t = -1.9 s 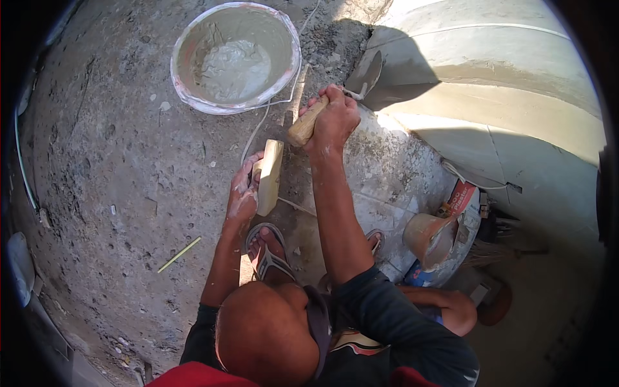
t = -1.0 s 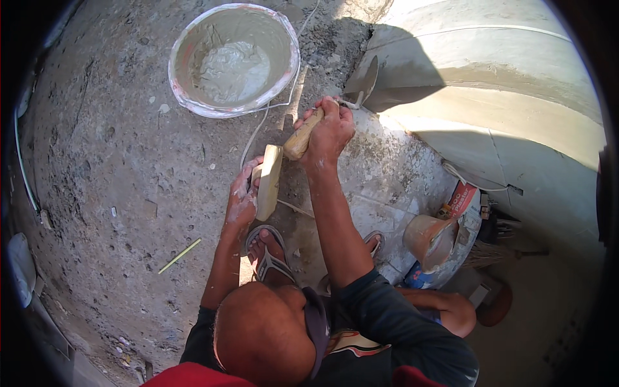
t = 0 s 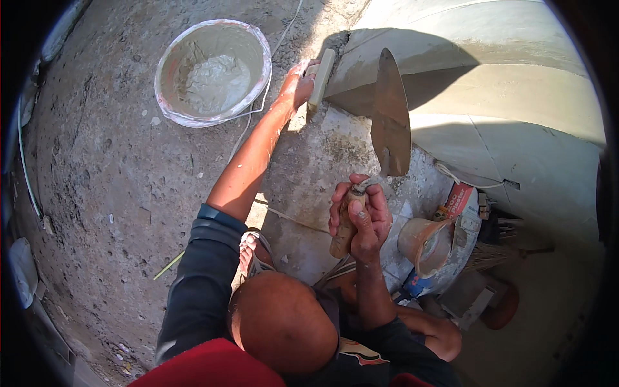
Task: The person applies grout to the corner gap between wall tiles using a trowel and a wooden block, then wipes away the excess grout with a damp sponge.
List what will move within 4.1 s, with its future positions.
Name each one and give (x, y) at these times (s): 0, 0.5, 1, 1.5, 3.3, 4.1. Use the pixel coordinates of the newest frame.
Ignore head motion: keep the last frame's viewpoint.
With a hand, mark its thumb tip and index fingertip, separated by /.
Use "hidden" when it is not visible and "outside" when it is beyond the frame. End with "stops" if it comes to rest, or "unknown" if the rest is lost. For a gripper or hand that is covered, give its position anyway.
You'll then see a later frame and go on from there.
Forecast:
metal trowel with wooden handle: (391, 145) (393, 147) (391, 151) hidden (464, 194) (413, 139)
yellowish rectangular float block: (321, 79) (348, 62) (335, 73) (332, 71) (479, 23) (297, 59)
left hand: (313, 71)/(321, 60) (341, 58)/(348, 43) (330, 65)/(337, 55) (323, 62)/(332, 56) outside/(456, 0) (280, 59)/(297, 28)

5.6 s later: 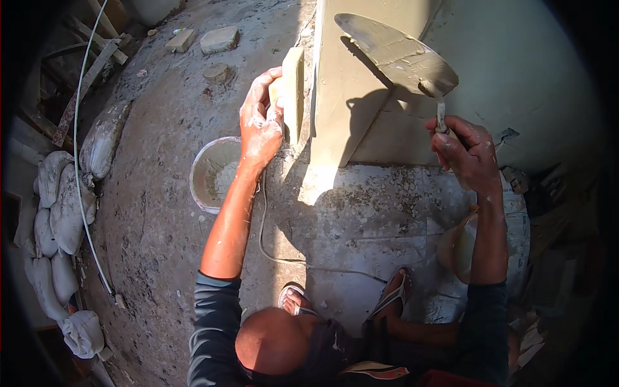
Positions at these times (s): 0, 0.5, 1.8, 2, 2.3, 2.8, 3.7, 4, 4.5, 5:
metal trowel with wooden handle: (424, 75) (381, 125) (420, 79) (384, 109) (377, 88) (419, 93) (357, 124) (361, 160) (359, 173) (356, 174)
yellowish rectangular float block: (292, 97) (295, 162) (309, 100) (307, 138) (284, 136) (315, 117) (275, 123) (277, 104) (306, 138) (284, 127)
left hand: (283, 99)/(281, 72) (286, 159)/(289, 141) (305, 103)/(304, 86) (291, 143)/(296, 125) (274, 144)/(274, 123) (301, 133)/(308, 107) (269, 123)/(262, 110) (272, 106)/(264, 86) (296, 139)/(302, 127) (279, 130)/(276, 115)
right hand: (435, 131)/(427, 125) (394, 166)/(391, 158) (437, 135)/(429, 131) (403, 153)/(404, 146) (405, 127)/(404, 127) (439, 148)/(431, 142) (380, 149)/(383, 155) (380, 177)/(387, 176) (376, 194)/(387, 192) (368, 195)/(374, 188)

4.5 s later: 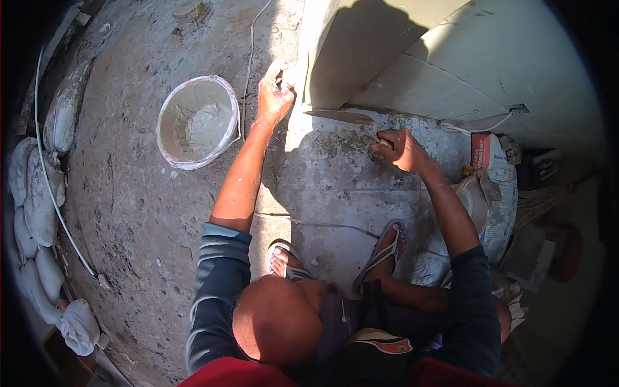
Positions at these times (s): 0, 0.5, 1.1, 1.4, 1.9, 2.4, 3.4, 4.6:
metal trowel with wooden handle: (358, 118) (351, 119) (411, 66) (394, 93) (380, 117) (350, 117) (357, 107) (373, 80)
yellowish rectangular float block: (296, 75) (269, 63) (291, 57) (296, 73) (297, 48) (275, 76) (273, 89) (268, 82)
left hand: (284, 76)/(292, 62) (263, 66)/(260, 49) (281, 68)/(278, 44) (286, 84)/(291, 65) (284, 59)/(280, 30) (266, 81)/(267, 67) (263, 96)/(265, 79) (263, 91)/(260, 72)
right hand: (376, 144)/(388, 142) (364, 143)/(371, 136) (418, 117)/(421, 103) (406, 135)/(411, 125) (390, 148)/(395, 139) (364, 143)/(369, 132) (367, 135)/(372, 126) (396, 113)/(394, 110)

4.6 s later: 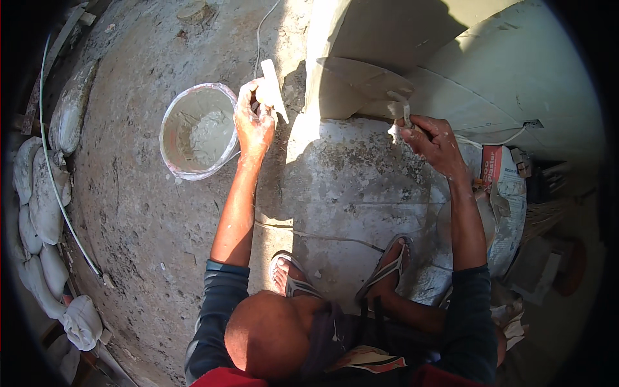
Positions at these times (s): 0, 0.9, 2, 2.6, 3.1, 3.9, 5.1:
metal trowel with wooden handle: (383, 92) (358, 164) (382, 97) (473, 85) (365, 109) (519, 54) (378, 110)
yellowish rectangular float block: (273, 91) (289, 128) (277, 151) outside (286, 112) (312, 57) outside
left hand: (268, 101)/(264, 80) (284, 151)/(287, 130) (274, 164)/(262, 130) (306, 8)/outside (276, 118)/(277, 93) (295, 61)/(304, 30) unknown
right hand: (407, 129)/(405, 124) (383, 190)/(389, 176) (399, 136)/(406, 131) (468, 150)/(466, 138) (385, 142)/(394, 136) (521, 142)/(512, 124) (405, 144)/(414, 142)

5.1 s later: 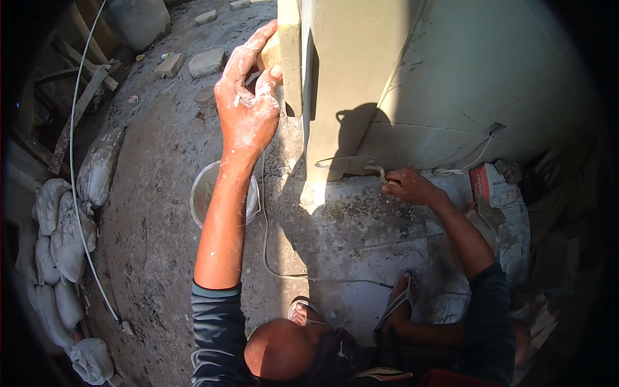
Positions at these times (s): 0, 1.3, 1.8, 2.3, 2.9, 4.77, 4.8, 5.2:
metal trowel with wooden handle: (359, 164) hidden (489, 29) outside hidden hidden hidden hidden
yellowish rectangular float block: (289, 53) hidden (290, 122) outside outside hidden hidden hidden

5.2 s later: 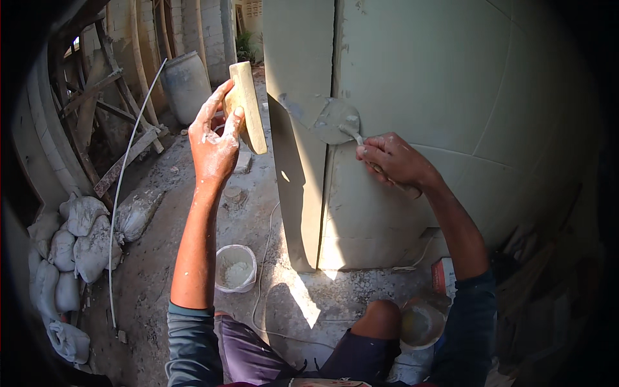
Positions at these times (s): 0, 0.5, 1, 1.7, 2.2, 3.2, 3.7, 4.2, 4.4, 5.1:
metal trowel with wooden handle: (335, 121) (342, 188) (376, 182) (336, 219) (331, 241) (348, 245) (331, 238) (346, 224) (346, 235) (369, 214)
yellowish rectangular float block: (247, 107) outside (291, 182) (256, 218) (248, 222) (307, 232) (293, 260) (316, 251) (306, 247) (298, 258)
left hand: (242, 109)/(232, 80) outside (289, 187)/(278, 174) (258, 228)/(240, 212) (251, 233)/(245, 217) (301, 249)/(297, 225) (288, 249)/(299, 231) (303, 239)/(326, 233) (298, 236)/(317, 226) (278, 247)/(280, 233)
right hand: (360, 147)/(368, 162) (365, 214)/(366, 224) (394, 217)/(385, 225) (350, 258)/(353, 247) (343, 279)/(348, 270) (378, 257)/(382, 248) (380, 258)/(366, 277) (359, 259)/(364, 247) (359, 264)/(365, 252) (387, 239)/(393, 229)

